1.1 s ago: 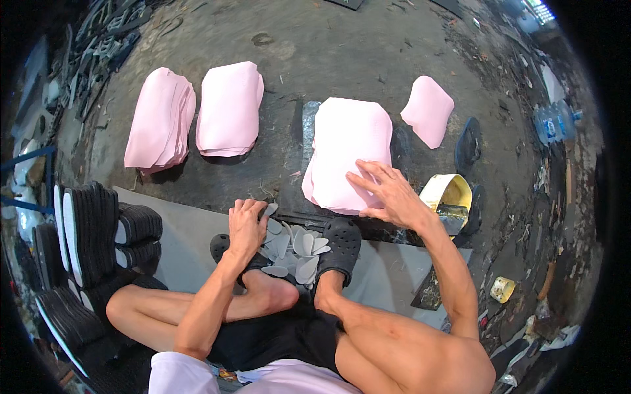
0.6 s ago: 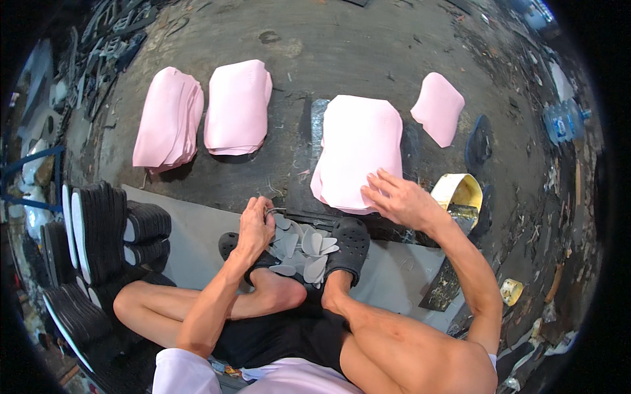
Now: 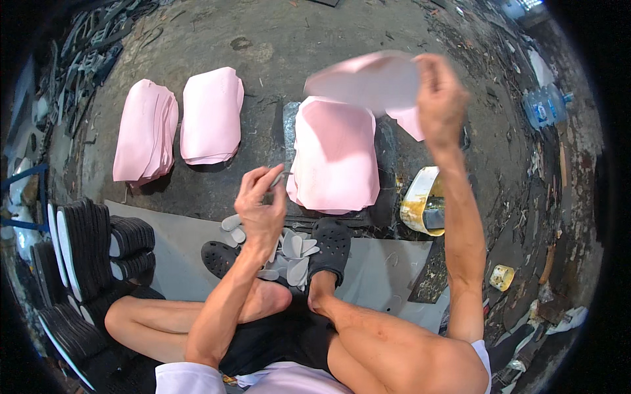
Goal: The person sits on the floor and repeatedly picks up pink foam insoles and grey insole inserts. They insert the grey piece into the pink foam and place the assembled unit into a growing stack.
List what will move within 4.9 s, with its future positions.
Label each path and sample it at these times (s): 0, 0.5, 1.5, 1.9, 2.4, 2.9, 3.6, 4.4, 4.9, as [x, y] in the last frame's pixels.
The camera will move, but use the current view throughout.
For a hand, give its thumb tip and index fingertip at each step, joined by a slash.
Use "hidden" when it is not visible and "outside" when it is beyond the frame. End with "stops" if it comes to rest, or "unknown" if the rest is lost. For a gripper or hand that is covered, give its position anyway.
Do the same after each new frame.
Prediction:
pink foam sheet: [363, 83] [335, 146] [334, 138] [335, 137] [326, 150] [428, 142] [367, 97] [336, 140] [335, 139]
grey teardrop insert: [232, 223] [232, 223] [232, 223] [232, 223] [232, 223] [227, 216] [316, 175] hidden hidden
left hand: [278, 182]/[279, 165] [319, 207]/[322, 190] [317, 190]/[318, 174] [316, 188]/[317, 173] [293, 216]/[294, 198] [224, 225]/[218, 211] [316, 186]/[307, 175] [321, 196]/[324, 180] [324, 193]/[321, 179]
right hand: [418, 67]/[414, 65] [360, 203]/[346, 187] [336, 180]/[327, 169] [338, 178]/[330, 168] [346, 121]/[352, 110] [462, 119]/[469, 98] [391, 145]/[384, 121] [341, 189]/[330, 173] [340, 188]/[331, 176]

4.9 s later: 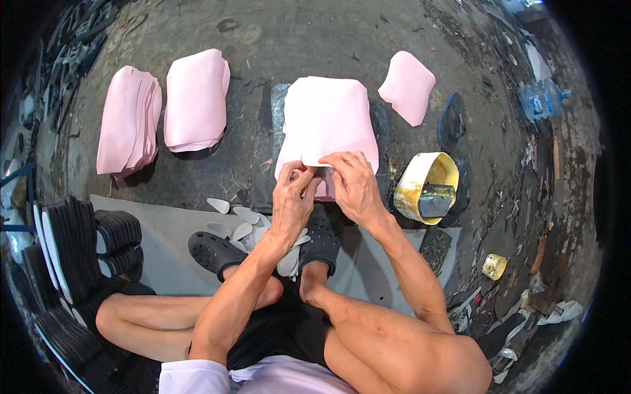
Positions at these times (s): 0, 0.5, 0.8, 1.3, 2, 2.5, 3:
pink foam sheet: [329, 122] [333, 123] [193, 64] [196, 97] stops
pink foam sheet: [324, 136] [324, 136] [324, 136] [324, 135] [329, 128] [328, 130] [331, 121]
grey teardrop insert: hidden hidden hidden [252, 217] [268, 202] hidden hidden
left hand: [317, 179]/[315, 164] [306, 140]/[305, 128] [168, 102]/[159, 94] [256, 211]/[253, 203] [275, 208]/[268, 202] [316, 184]/[309, 179] [309, 179]/[309, 172]
right hand: [334, 174]/[325, 161] [372, 159]/[364, 147] [354, 181]/[355, 160] [337, 182]/[329, 167] [356, 177]/[339, 158] [334, 186]/[325, 162] [338, 168]/[325, 149]

